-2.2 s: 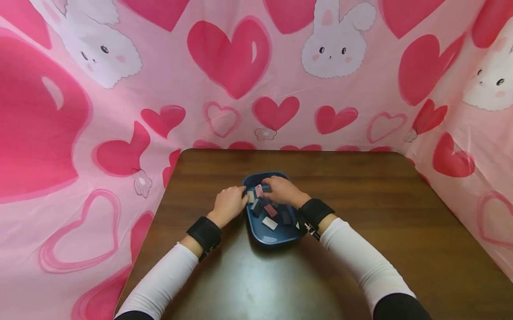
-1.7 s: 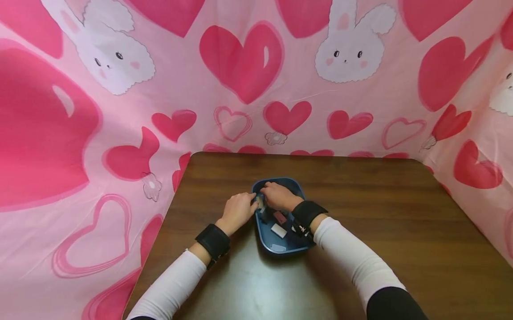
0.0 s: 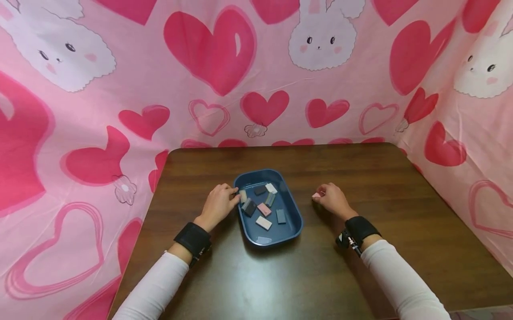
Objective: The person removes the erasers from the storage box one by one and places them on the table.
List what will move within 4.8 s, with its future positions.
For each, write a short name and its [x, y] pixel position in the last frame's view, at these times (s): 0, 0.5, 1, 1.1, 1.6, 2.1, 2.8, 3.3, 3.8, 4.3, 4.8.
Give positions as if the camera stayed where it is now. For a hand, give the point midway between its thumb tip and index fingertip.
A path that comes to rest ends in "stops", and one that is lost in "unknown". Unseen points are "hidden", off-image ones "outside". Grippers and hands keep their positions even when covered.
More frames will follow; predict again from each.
beige eraser: [243, 196] [243, 196] [243, 196] [243, 196] [248, 188] [254, 179] [326, 191] [328, 190] stops
right hand: [313, 197] [312, 188] [255, 177] [247, 184] [237, 196] [249, 179] [326, 189] [299, 169] [245, 196] [239, 205] [241, 197]

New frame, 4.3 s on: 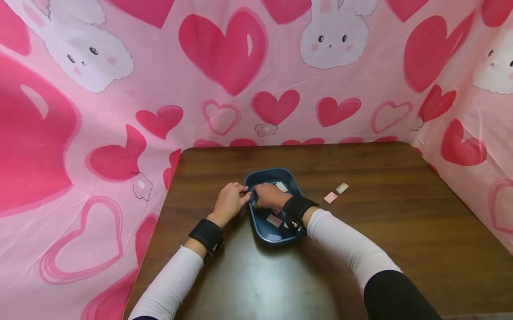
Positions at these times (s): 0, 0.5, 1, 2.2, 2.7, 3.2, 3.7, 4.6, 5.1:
blue-gray eraser: [253, 198] [256, 193] hidden [354, 201] stops
dark gray eraser: [261, 207] [261, 207] [261, 207] [261, 207] [264, 197] [266, 187] [333, 187] [349, 214] [349, 214]

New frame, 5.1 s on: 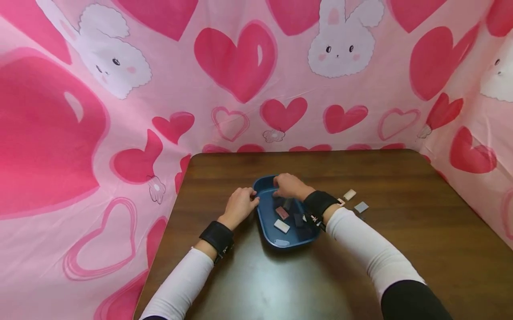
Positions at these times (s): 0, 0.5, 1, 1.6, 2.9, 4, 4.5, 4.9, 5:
dark gray eraser: [280, 187] [282, 180] [284, 174] [366, 200] [374, 211] stops
white eraser: [289, 192] [289, 192] [289, 192] [289, 192] hidden [358, 198] [374, 226] stops
right hand: [273, 192] [270, 195] [279, 178] [363, 203] [278, 190] [357, 201] [373, 228] [344, 198] [326, 191]

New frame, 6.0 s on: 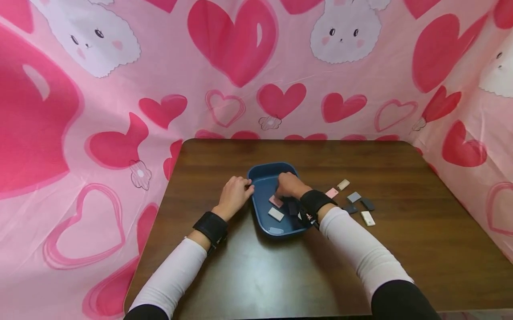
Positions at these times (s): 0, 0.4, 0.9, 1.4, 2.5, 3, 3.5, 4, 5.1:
gray-green eraser: [300, 177] [306, 171] [345, 191] [381, 210] stops
light blue eraser: [276, 231] [276, 231] [276, 231] [276, 231] hidden hidden [233, 198] stops
left hand: [249, 185] [250, 186] [250, 185] [256, 188] [280, 226] [269, 205] [229, 201] [232, 195] [279, 199]
right hand: [275, 194] [303, 173] [380, 209] [378, 199] [301, 197] [302, 198] [303, 197] stops

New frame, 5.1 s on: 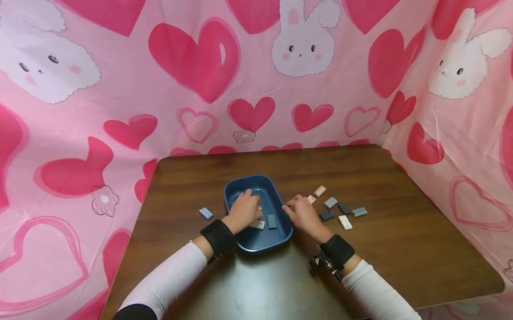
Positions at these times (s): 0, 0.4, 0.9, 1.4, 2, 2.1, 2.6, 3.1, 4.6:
pink eraser: [259, 209] [218, 184] [212, 199] stops
white eraser: [258, 224] [258, 224] [258, 224] [258, 224] [261, 226] [261, 226] [224, 187] [199, 202] [193, 205]
left hand: [255, 210] [217, 185] [208, 199] [238, 200] [259, 229] [260, 229] [221, 191] [195, 203] [267, 228]

